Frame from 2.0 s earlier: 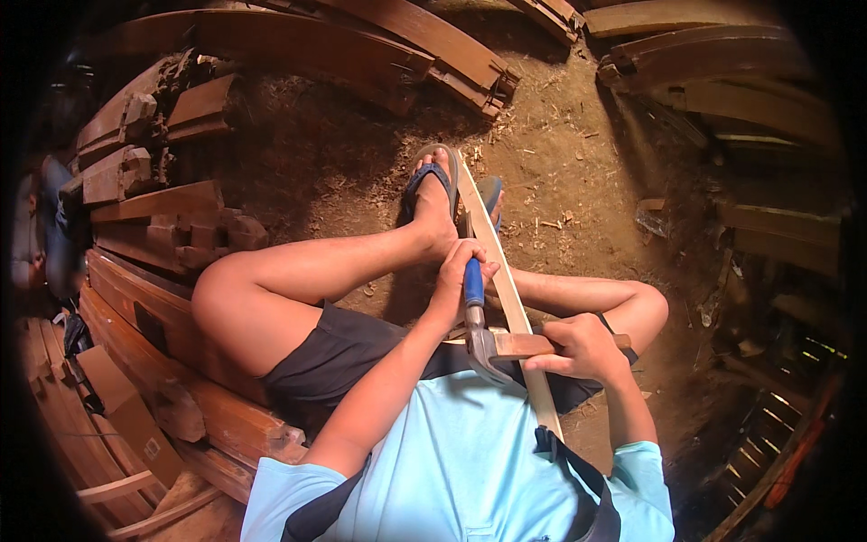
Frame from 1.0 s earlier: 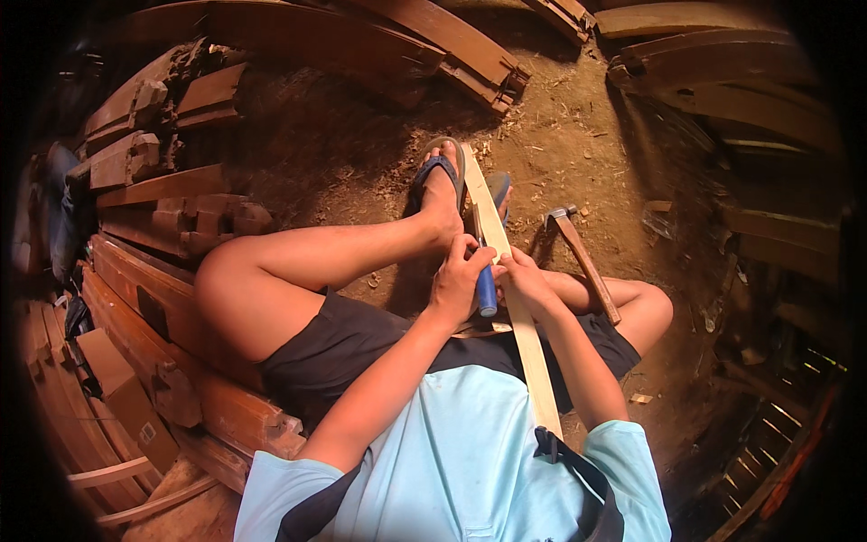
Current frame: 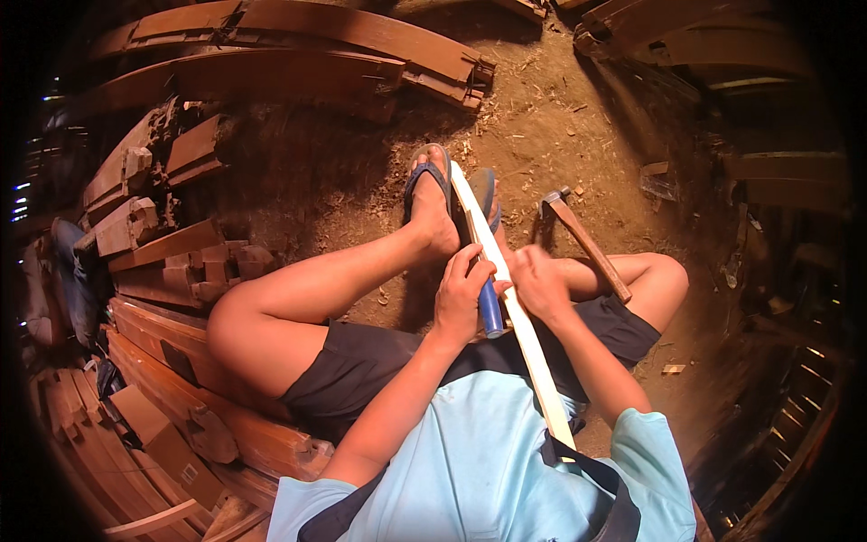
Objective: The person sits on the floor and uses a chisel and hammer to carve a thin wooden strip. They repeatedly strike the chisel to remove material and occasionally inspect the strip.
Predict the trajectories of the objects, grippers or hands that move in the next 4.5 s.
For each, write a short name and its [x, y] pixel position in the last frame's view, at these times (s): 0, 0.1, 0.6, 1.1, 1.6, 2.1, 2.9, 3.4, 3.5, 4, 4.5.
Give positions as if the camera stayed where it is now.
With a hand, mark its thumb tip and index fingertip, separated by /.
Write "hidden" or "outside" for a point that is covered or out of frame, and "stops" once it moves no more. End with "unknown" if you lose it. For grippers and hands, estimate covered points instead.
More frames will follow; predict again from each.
claw hammer with wooden handle: [585, 244] [583, 243] [578, 265] [587, 360] [609, 381] [637, 331] [610, 345] [586, 390] [572, 332] [573, 339] [559, 326]
blue-handled chisel: [484, 278] [484, 278] [491, 276] [501, 264] [489, 250] [501, 272] [493, 270] [492, 269] [491, 271] [489, 267] [487, 263]
left hand: [506, 284]/[492, 271] [504, 285]/[490, 272] [512, 278]/[498, 269] [519, 259]/[506, 251] [504, 248]/[493, 242] [521, 267]/[511, 261] [514, 269]/[499, 263] [513, 271]/[499, 263] [513, 270]/[500, 265] [510, 266]/[498, 259] [507, 260]/[495, 256]
right hand: [517, 255]/[515, 251] [550, 224]/[566, 211] [578, 295]/[575, 260] [584, 374]/[592, 337] [596, 394]/[597, 354] [626, 337]/[619, 324] [602, 363]/[595, 338] [585, 403]/[586, 362] [569, 358]/[590, 336] [569, 352]/[589, 328] [561, 363]/[584, 335]

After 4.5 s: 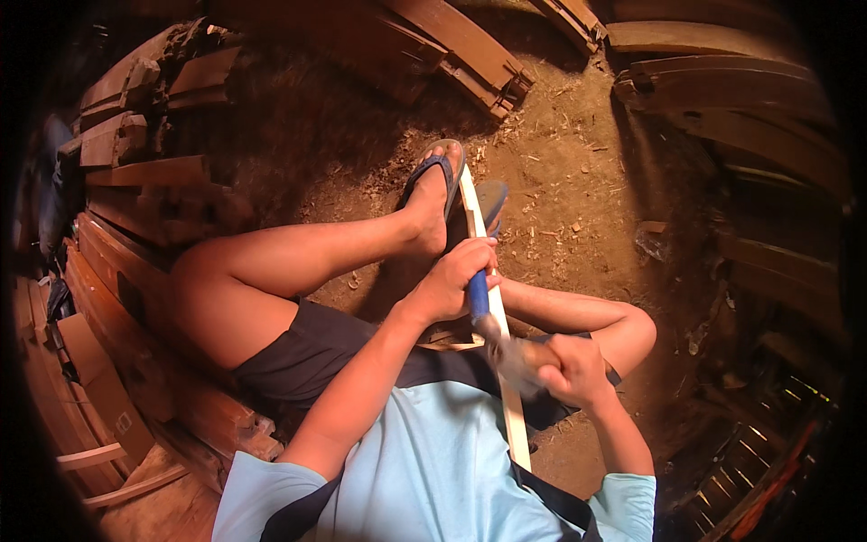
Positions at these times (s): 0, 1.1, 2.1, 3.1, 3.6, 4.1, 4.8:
claw hammer with wooden handle: [534, 358] [536, 375] [539, 362] [539, 389] [542, 418] [552, 400] [551, 360]
left hand: [498, 280]/[487, 272] [502, 297]/[498, 290] [490, 288]/[489, 279] [494, 284]/[488, 276] [492, 281]/[487, 274] [491, 284]/[489, 279] [494, 277]/[488, 270]
right hand: [531, 395]/[555, 371] [532, 392]/[549, 369] [539, 386]/[557, 365] [532, 402]/[556, 372] [529, 415]/[553, 384] [544, 409]/[565, 380] [542, 378]/[561, 357]

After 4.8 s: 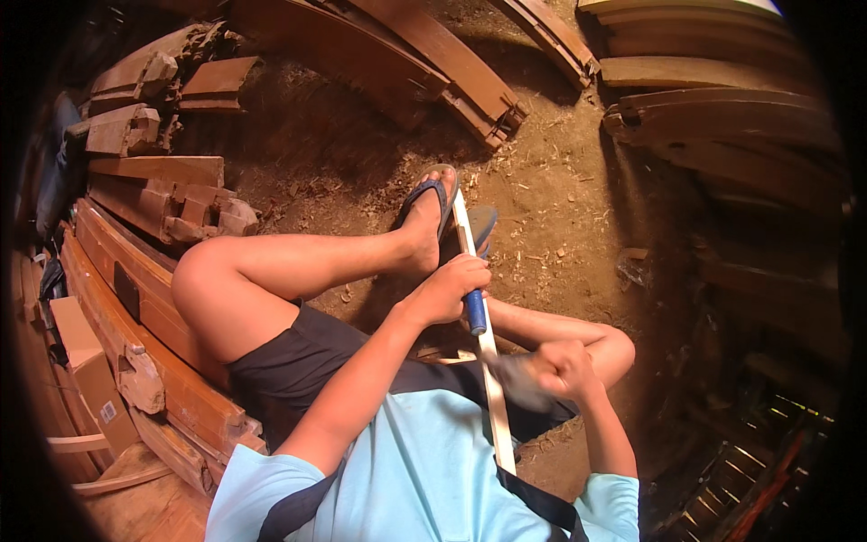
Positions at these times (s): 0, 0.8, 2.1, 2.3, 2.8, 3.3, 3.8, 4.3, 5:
claw hammer with wooden handle: [535, 373] [538, 373] [528, 415] [524, 382] [529, 359] [527, 400] [523, 398] [528, 371] [536, 390]
right hand: [526, 388]/[544, 371] [534, 386]/[541, 368] [516, 424]/[541, 389] [516, 398]/[542, 377] [522, 375]/[543, 364] [519, 414]/[535, 384] [510, 413]/[536, 381] [518, 387]/[544, 369] [522, 389]/[541, 367]

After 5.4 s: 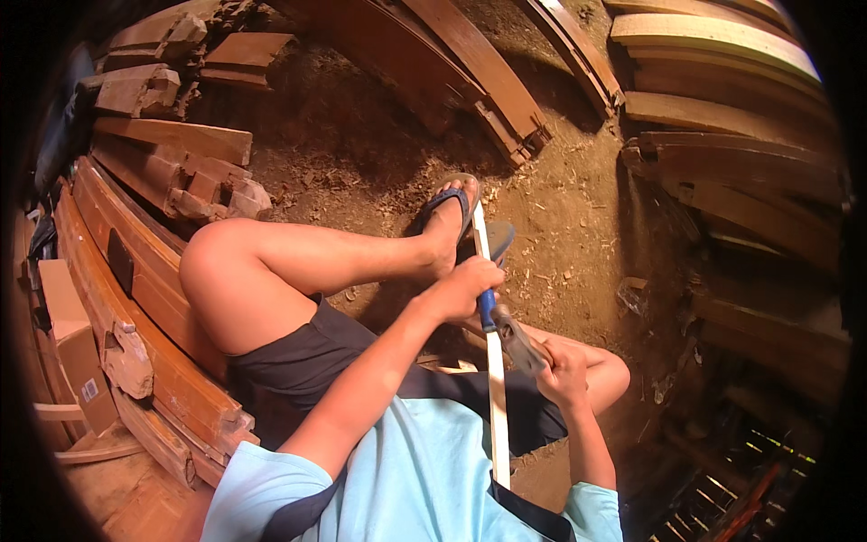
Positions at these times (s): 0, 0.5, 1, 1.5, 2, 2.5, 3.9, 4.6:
claw hammer with wooden handle: [535, 352] [528, 375] [517, 391] [509, 369] [521, 397] [521, 388] [562, 397] [525, 401]
blue-handled chisel: [485, 293] [484, 284] [486, 275] [482, 280] [495, 311] [495, 311] [489, 290] [491, 316]
thin pale wooden strip: [493, 343] [492, 336] [497, 333] [494, 335] [495, 356] [495, 354] [495, 344] [498, 363]
left hand: [493, 297]/[490, 290] [495, 286]/[487, 281] [494, 282]/[487, 277] [496, 284]/[489, 276] [496, 318]/[502, 310] [495, 315]/[498, 305] [492, 298]/[490, 291] [492, 322]/[497, 315]
right hand: [525, 365]/[547, 364] [523, 389]/[539, 377] [507, 405]/[533, 388] [498, 384]/[527, 376] [511, 415]/[531, 393] [511, 404]/[528, 389] [547, 409]/[560, 391] [518, 420]/[530, 397]

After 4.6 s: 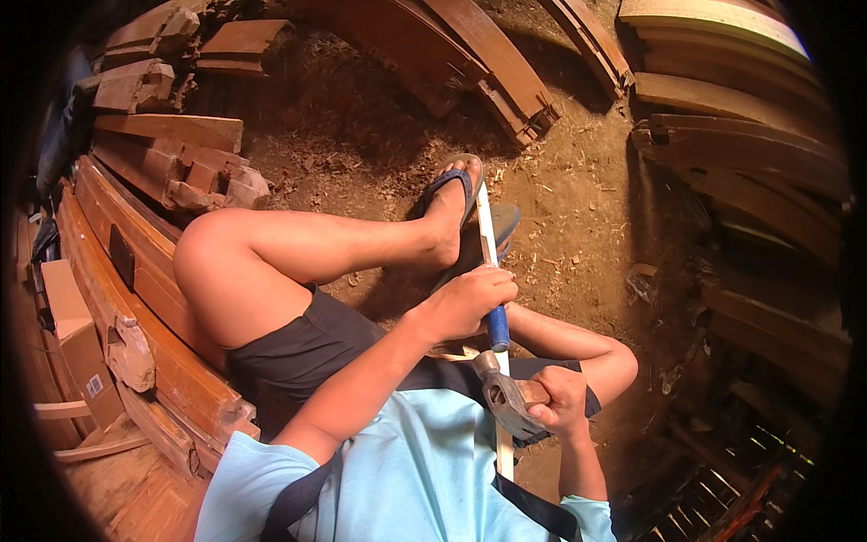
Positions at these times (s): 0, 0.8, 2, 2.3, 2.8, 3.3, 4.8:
claw hammer with wooden handle: [528, 393] [542, 393] [550, 309] [535, 310] [495, 288] [507, 279] [551, 299]
blue-handled chisel: [494, 304] [499, 313] [521, 318] [505, 313] [487, 303] [465, 254] [468, 279]
thin pale wooden strip: [501, 352] [496, 346] [502, 326] [495, 335] [480, 369] [470, 333] [464, 319]
left hand: [495, 310]/[501, 303] [505, 324]/[506, 314] [520, 316]/[519, 308] [504, 317]/[510, 307] [524, 204]/[513, 197] [476, 269]/[474, 246] [464, 287]/[480, 284]
right hand: [521, 413]/[534, 388] [532, 414]/[548, 388] [525, 336]/[545, 306] [506, 338]/[517, 309] [478, 305]/[489, 278] [514, 293]/[509, 291] [558, 280]/[548, 289]

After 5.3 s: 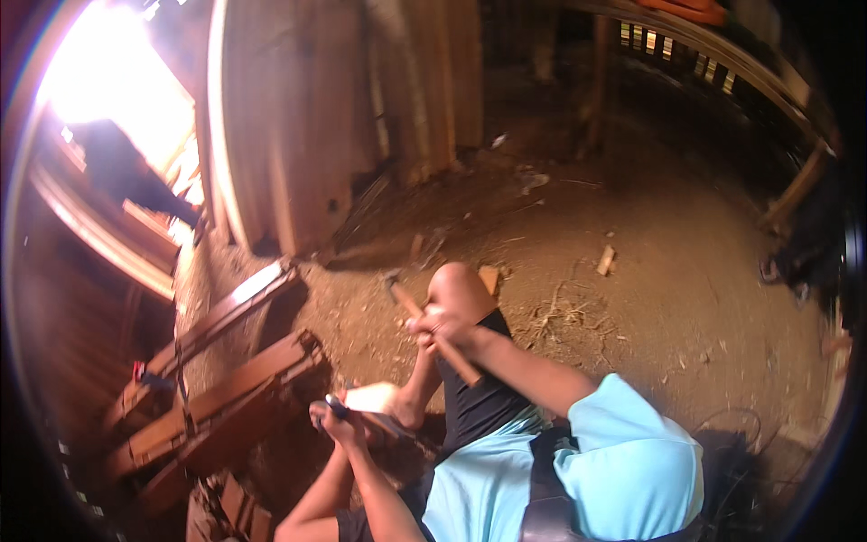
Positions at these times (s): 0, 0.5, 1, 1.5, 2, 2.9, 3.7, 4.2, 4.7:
claw hammer with wooden handle: [431, 329] [401, 312] [366, 324] [370, 340] [392, 321] [412, 309] [434, 295] [435, 287] [322, 291]
blue-handled chisel: [337, 409] [277, 445] [295, 429] [293, 421] [278, 456] [280, 441] [333, 429] [348, 424] [367, 404]
thin pale wooden strip: [373, 402] [224, 430] [250, 415] [246, 394] [250, 453] [245, 438] [307, 443] [384, 416] [345, 363]
left hand: [346, 399]/[341, 399] [277, 420]/[278, 424] [295, 408]/[293, 413] [293, 399]/[291, 407] [271, 433]/[273, 430] [267, 418]/[268, 419] [323, 411]/[317, 413] [361, 415]/[345, 415] [360, 403]/[356, 407]
right hand: [407, 323]/[409, 322] [409, 315]/[378, 309] [365, 336]/[356, 321] [370, 357]/[362, 339] [392, 335]/[380, 315] [409, 317]/[398, 296] [445, 305]/[424, 296] [422, 302]/[412, 288] [345, 363]/[341, 354]

